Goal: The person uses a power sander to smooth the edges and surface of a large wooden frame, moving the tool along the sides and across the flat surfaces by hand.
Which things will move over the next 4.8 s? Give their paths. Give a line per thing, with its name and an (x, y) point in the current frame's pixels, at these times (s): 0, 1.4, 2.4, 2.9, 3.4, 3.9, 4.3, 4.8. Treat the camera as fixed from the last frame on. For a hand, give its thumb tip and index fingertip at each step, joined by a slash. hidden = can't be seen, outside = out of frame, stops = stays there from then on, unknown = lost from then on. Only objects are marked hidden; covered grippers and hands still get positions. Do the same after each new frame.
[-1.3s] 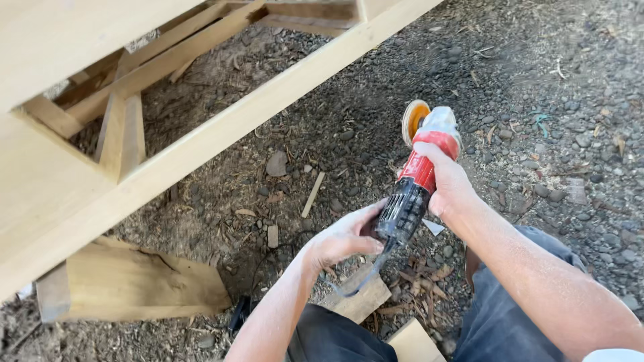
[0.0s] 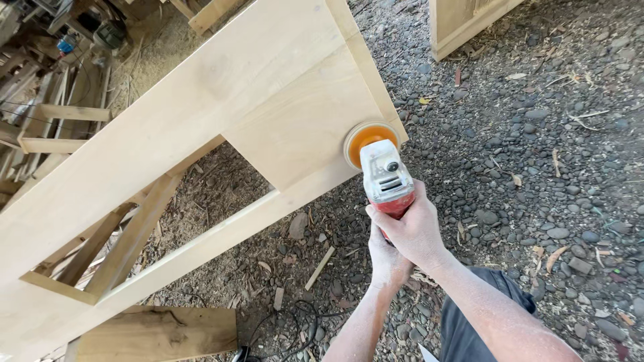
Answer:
red and silver power sander with orange disc: (387, 185) (330, 211) (312, 235) (197, 280) (294, 248) (259, 256) (175, 283) (108, 304)
left hand: (423, 227)/(396, 202) (337, 215)/(329, 209) (332, 281)/(314, 260) (234, 298)/(232, 278) (317, 298)/(300, 271) (280, 311)/(267, 283) (202, 325)/(195, 293) (161, 322)/(157, 299)
right hand: (371, 211)/(395, 186) (314, 239)/(338, 206) (284, 263)/(308, 239) (176, 313)/(200, 279) (266, 273)/(292, 251) (233, 282)/(255, 260) (151, 312)/(175, 287) (85, 341)/(109, 304)

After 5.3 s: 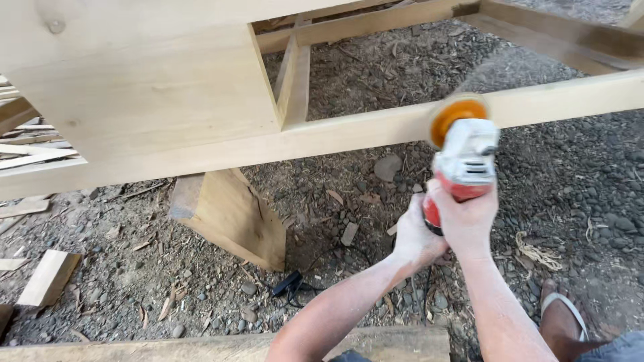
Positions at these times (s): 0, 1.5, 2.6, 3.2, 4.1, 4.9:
red and silver power sander with orange disc: (463, 166) outside outside (425, 178) (325, 180) (335, 168)
left hand: (462, 227)/(433, 204) outside/(620, 218) (641, 253)/(594, 222) (442, 232)/(413, 204) (360, 227)/(337, 201) (370, 216)/(348, 190)
right hand: (435, 185)/(460, 169) outside (620, 198)/(640, 179) (400, 198)/(428, 181) (305, 205)/(335, 186) (316, 194)/(348, 177)

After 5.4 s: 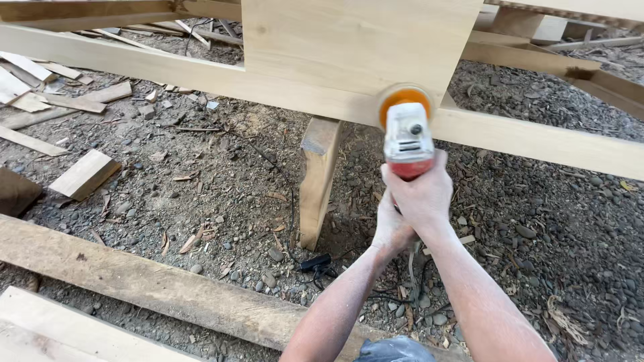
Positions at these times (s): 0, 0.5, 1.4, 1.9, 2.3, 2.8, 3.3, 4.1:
red and silver power sander with orange disc: (409, 146) (381, 137) (415, 116) (359, 114) (339, 113) (392, 119) (393, 130) (349, 106)
left hand: (439, 207)/(409, 174) (426, 198)/(402, 169) (449, 176)/(423, 153) (409, 160)/(389, 140) (391, 156)/(375, 138) (446, 166)/(418, 141) (445, 177)/(417, 152) (379, 146)/(388, 130)
right hand: (386, 167)/(420, 155) (365, 165)/(398, 141) (392, 146)/(424, 130) (347, 146)/(380, 122) (329, 147)/(359, 121) (378, 151)/(412, 125) (379, 160)/(412, 137) (342, 142)/(370, 112)

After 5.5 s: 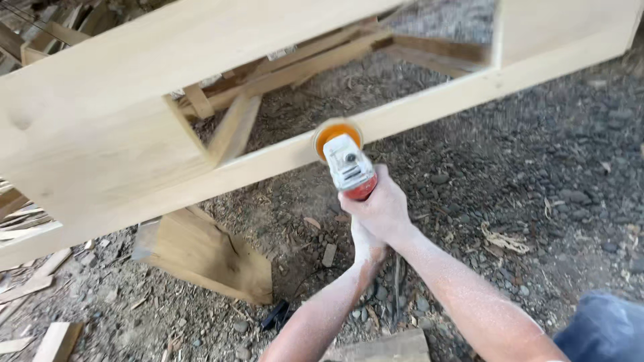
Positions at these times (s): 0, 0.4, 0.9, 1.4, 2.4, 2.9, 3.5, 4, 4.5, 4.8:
red and silver power sander with orange disc: (350, 171) (424, 154) (505, 122) (558, 89) (553, 85) (516, 93) (529, 81) (502, 104) (483, 118) (487, 105)
left hand: (396, 211)/(375, 192) (461, 194)/(436, 173) (544, 168)/(504, 146) (568, 146)/(530, 132) (587, 132)/(543, 109) (558, 127)/(521, 116) (565, 129)/(526, 111) (542, 140)/(515, 126) (515, 157)/(491, 146) (523, 149)/(497, 131)
right hand: (343, 197)/(367, 174) (415, 177)/(438, 156) (494, 142)/(517, 126) (541, 101)/(560, 92) (539, 104)/(560, 93) (512, 112)/(532, 100) (519, 102)/(536, 88) (498, 123)/(516, 112) (488, 133)/(506, 114) (493, 124)/(511, 107)

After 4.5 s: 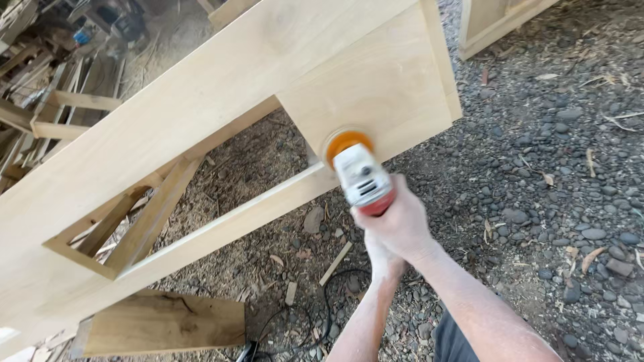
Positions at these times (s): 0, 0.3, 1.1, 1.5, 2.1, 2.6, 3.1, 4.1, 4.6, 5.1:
red and silver power sander with orange disc: (364, 184) (364, 171) (351, 137) (407, 75) (317, 128) (413, 101) (380, 134) (357, 174) (429, 126) (303, 143)
left hand: (409, 218)/(391, 202) (415, 209)/(391, 189) (404, 180)/(385, 169) (446, 144)/(413, 128) (374, 174)/(350, 154) (453, 164)/(419, 149) (429, 184)/(398, 161) (409, 203)/(395, 187) (454, 187)/(424, 173) (354, 179)/(339, 163)
right hand: (355, 211)/(380, 183) (357, 202)/(384, 174) (347, 169)/(373, 144) (386, 107)/(420, 85) (312, 162)/(339, 136) (392, 134)/(420, 110) (369, 166)/(394, 143) (353, 204)/(377, 177) (406, 153)/(436, 135) (298, 174)/(326, 149)

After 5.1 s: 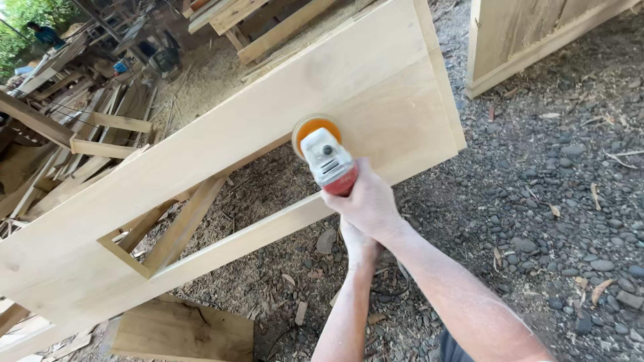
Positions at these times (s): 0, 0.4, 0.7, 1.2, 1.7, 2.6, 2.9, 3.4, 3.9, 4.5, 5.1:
red and silver power sander with orange disc: (330, 165) (376, 122) (359, 126) (264, 159) (257, 163) (385, 84) (405, 63) (343, 97) (233, 138) (321, 114) (335, 100)
left hand: (377, 201)/(362, 185) (415, 182)/(388, 166) (399, 182)/(372, 169) (318, 202)/(303, 187) (315, 200)/(301, 186) (435, 147)/(403, 125) (445, 138)/(411, 126) (396, 160)/(366, 140) (299, 181)/(285, 168) (382, 165)/(354, 145) (388, 162)/(362, 153)
right hand: (325, 194)/(352, 172) (359, 153)/(384, 133) (342, 155)/(370, 133) (254, 194)/(287, 168) (252, 199)/(284, 170) (367, 117)/(402, 99) (384, 93)/(418, 73) (326, 130)/(361, 105) (228, 177)/(259, 147) (310, 148)/(343, 122) (316, 134)/(348, 104)

